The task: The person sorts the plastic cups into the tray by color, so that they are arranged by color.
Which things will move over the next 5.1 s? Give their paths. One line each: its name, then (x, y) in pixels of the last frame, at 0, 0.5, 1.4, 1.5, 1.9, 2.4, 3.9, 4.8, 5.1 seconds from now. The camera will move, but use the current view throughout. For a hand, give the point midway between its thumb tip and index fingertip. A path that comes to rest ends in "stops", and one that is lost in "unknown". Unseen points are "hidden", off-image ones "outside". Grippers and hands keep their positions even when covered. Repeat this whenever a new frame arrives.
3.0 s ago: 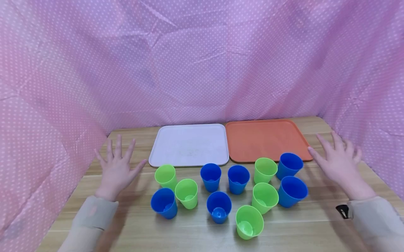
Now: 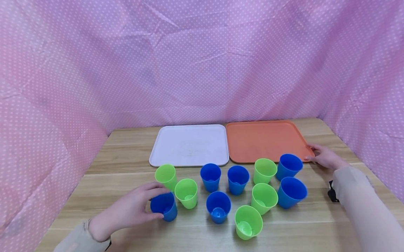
blue plastic cup: (164, 206) (153, 203) (154, 147) (157, 146) (164, 140) (168, 137) (168, 134) stops
left hand: (164, 207) (150, 203) (150, 146) (154, 144) (161, 137) (166, 132) (162, 127) (173, 126) (183, 131)

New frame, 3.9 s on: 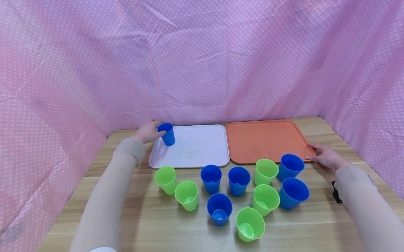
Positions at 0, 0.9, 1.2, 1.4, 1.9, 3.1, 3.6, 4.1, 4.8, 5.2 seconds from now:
blue plastic cup: (211, 179) (211, 179) (211, 179) (211, 179) (211, 179) (211, 179) (209, 178) (210, 178) (205, 154) (196, 137)
left hand: (161, 127) (172, 126) (182, 131) (194, 140) (212, 164) (214, 185) (212, 182) (213, 183) (208, 154) (198, 135)

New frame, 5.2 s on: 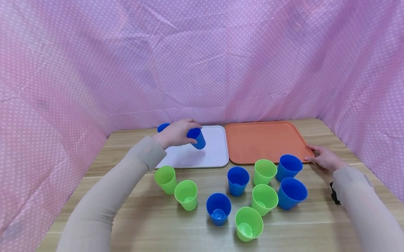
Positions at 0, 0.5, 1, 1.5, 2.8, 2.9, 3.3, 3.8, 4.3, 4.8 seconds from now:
blue plastic cup: (196, 138) (189, 134) (186, 131) (186, 131) (182, 130) stops
left hand: (198, 136) (191, 133) (188, 130) (188, 128) (185, 123) (185, 123) (189, 123) (209, 136) (231, 158) (243, 174)

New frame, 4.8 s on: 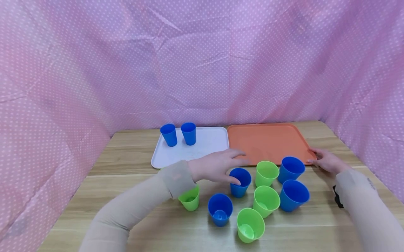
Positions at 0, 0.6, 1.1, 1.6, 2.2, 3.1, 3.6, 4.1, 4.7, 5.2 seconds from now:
blue plastic cup: (240, 182) (240, 182) (240, 183) (240, 184) (240, 176) (216, 143) (215, 139) (212, 138) (213, 135) (213, 135)
left hand: (246, 175) (247, 186) (245, 189) (245, 188) (244, 179) (220, 143) (217, 138) (214, 137) (215, 133) (215, 132)

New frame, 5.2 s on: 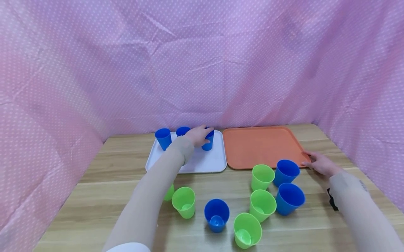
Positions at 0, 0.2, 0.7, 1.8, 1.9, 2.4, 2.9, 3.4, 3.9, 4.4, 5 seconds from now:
blue plastic cup: (217, 215) (217, 215) (217, 215) (217, 215) (217, 215) (217, 215) (217, 215) (217, 215) (217, 217) (218, 217) (217, 201)
left hand: (211, 135) (211, 133) (209, 126) (220, 155) (220, 159) (224, 184) (226, 208) (225, 218) (223, 224) (221, 225) (222, 206)

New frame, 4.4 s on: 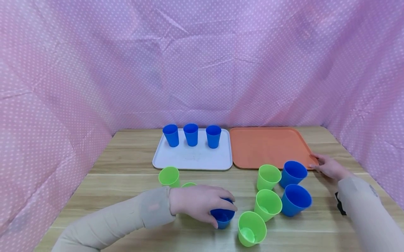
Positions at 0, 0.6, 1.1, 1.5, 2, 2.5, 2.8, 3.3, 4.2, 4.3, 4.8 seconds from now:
blue plastic cup: (223, 213) (223, 197) (205, 152) (182, 142) (168, 148) (167, 150) (169, 151) stops
left hand: (226, 222) (228, 203) (206, 155) (182, 141) (167, 146) (167, 148) (168, 147) (167, 147) (170, 138) (173, 138) (196, 138)

